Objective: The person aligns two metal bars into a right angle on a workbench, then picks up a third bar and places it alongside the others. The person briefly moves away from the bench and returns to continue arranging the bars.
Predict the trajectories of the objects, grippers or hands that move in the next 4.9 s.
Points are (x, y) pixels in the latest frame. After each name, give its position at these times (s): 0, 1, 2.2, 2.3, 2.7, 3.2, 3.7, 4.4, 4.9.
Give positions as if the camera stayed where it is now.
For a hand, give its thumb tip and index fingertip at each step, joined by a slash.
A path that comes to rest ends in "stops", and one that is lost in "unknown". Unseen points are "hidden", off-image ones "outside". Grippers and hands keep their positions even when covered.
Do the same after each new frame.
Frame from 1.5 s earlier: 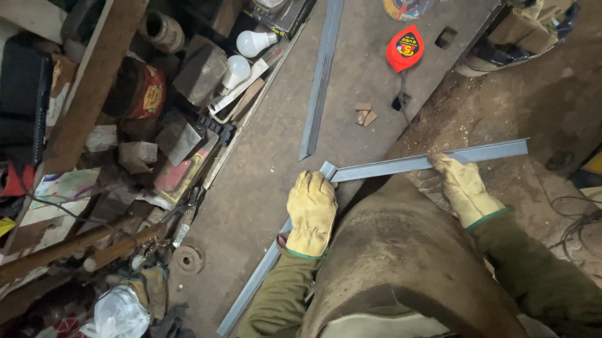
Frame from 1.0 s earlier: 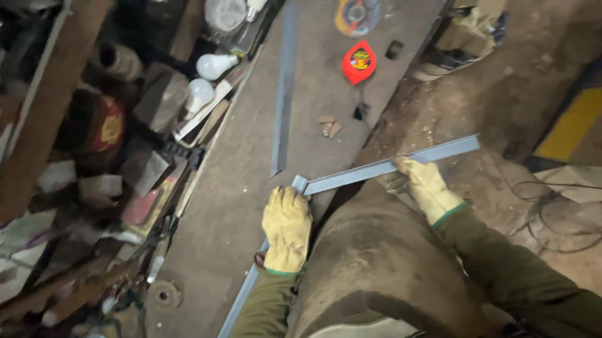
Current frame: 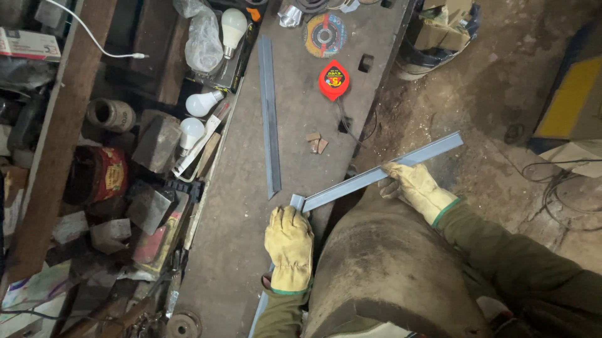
grey steel angle bar: (383, 172) (382, 173) (380, 170) (381, 165) (367, 144) (353, 138) (350, 133) (339, 132) (339, 132)
grey steel angle bar: (270, 277) (269, 282) (265, 285) (264, 286) (257, 291) (251, 286) (245, 285) (248, 296) (244, 295)
left hand: (302, 215)/(299, 216) (304, 215)/(297, 215) (302, 213)/(294, 213) (300, 215)/(291, 213) (291, 224)/(280, 223) (283, 222)/(276, 226) (281, 228)/(265, 226) (274, 246)/(272, 246) (275, 247)/(267, 243)
right hand: (387, 167)/(383, 170) (388, 165)/(382, 169) (389, 165)/(382, 166) (387, 161)/(379, 166) (376, 136)/(371, 142) (359, 125)/(357, 131) (361, 130)/(357, 133) (266, 187)/(295, 176) (282, 214)/(288, 215)

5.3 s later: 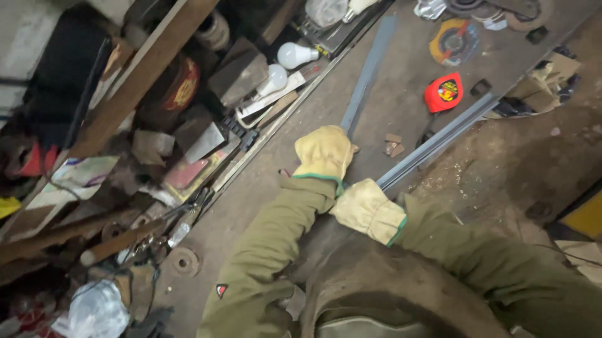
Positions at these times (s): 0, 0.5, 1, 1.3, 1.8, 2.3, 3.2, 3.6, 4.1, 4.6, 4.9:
grey steel angle bar: (277, 255) (287, 246) (292, 249) (301, 246) (329, 206) (330, 208) (344, 203) (342, 206) (301, 248) stops
grey steel angle bar: (365, 83) (344, 105) (323, 122) (313, 118) (319, 111) (322, 110) (335, 102) (345, 105) (344, 104) (347, 105) (342, 103)
left hand: (360, 147)/(340, 144) (337, 152)/(317, 137) (332, 166)/(311, 174) (335, 156)/(320, 164) (335, 160)/(340, 151) (343, 151)/(322, 160) (361, 160)/(335, 163) (360, 162)/(345, 161) (331, 144)/(356, 156) (335, 142)/(349, 150) (328, 152)/(335, 148)
right hand: (311, 171)/(313, 174) (332, 151)/(334, 153) (341, 209)/(344, 210) (344, 211)/(348, 211) (311, 227)/(345, 249) (313, 220)/(320, 237) (322, 222)/(321, 238) (324, 227)/(325, 245) (327, 240)/(328, 240) (320, 223)/(325, 241) (318, 225)/(320, 240)

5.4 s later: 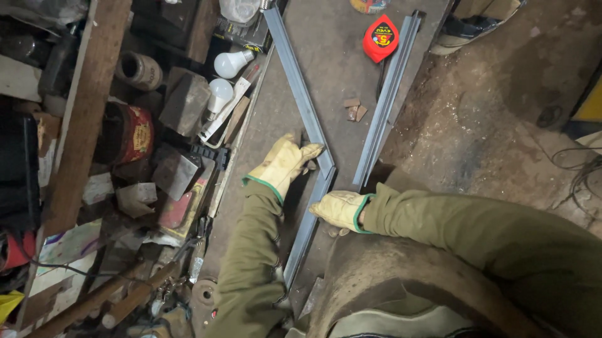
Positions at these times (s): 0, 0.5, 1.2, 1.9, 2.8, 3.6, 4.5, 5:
grey steel angle bar: (303, 237) (303, 237) (302, 236) (277, 266) (278, 263) (279, 262) (284, 262) (284, 263)
grey steel angle bar: (300, 92) (300, 91) (298, 89) (289, 88) stops
left hand: (320, 146)/(308, 148) (322, 154)/(309, 156) (320, 162)/(306, 169) (312, 217)/(303, 207) (310, 220)/(304, 213) (314, 214)/(305, 211) (307, 215)/(306, 206) (309, 216)/(306, 206)
right hand: (318, 224)/(310, 216) (309, 208)/(325, 223) (310, 205)/(320, 221) (305, 136)/(343, 133) (311, 150)/(328, 126) (311, 151)/(328, 129) (311, 152)/(331, 130) (309, 152)/(324, 132)

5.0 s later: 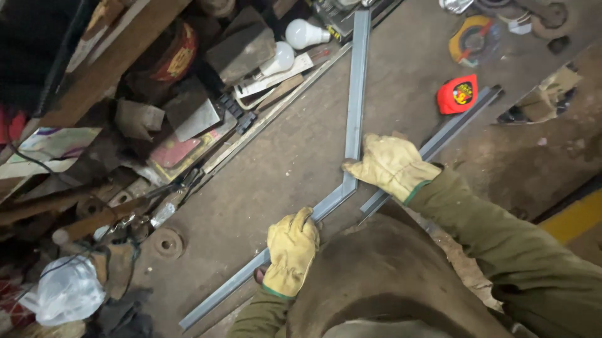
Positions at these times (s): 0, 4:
right hand: (345, 166)/(365, 153) outside

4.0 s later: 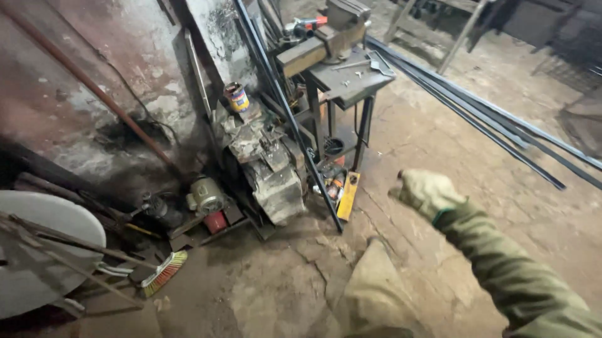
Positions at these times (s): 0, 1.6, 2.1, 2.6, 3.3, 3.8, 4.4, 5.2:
thin metal rod: (351, 65) (315, 321) outside hidden hidden hidden hidden hidden
right hand: (395, 189)/(409, 185) (261, 242)/(261, 240) outside unknown

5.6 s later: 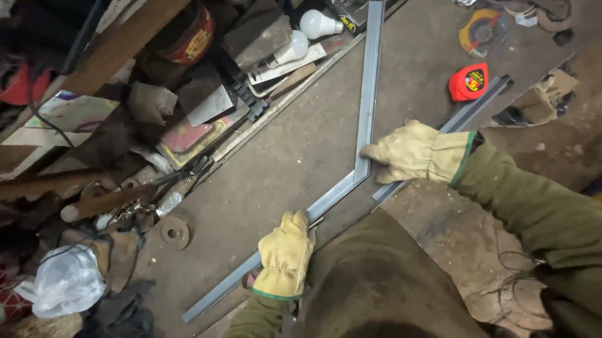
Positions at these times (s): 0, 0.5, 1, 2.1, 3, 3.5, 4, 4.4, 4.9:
left hand: (312, 231)/(302, 217) (316, 227)/(302, 218) (315, 226)/(303, 220) (314, 227)/(302, 217) (316, 229)/(302, 219) (317, 227)/(303, 220) (317, 230)/(303, 221) (319, 229)/(300, 221) (279, 195)/(281, 203)
right hand: (379, 177)/(365, 151) (373, 184)/(382, 162) (384, 174)/(351, 139) (370, 188)/(348, 167) (363, 165)/(387, 154) (358, 209)/(361, 179) (363, 192)/(365, 185) (363, 193)/(363, 182) (363, 196)/(363, 190)

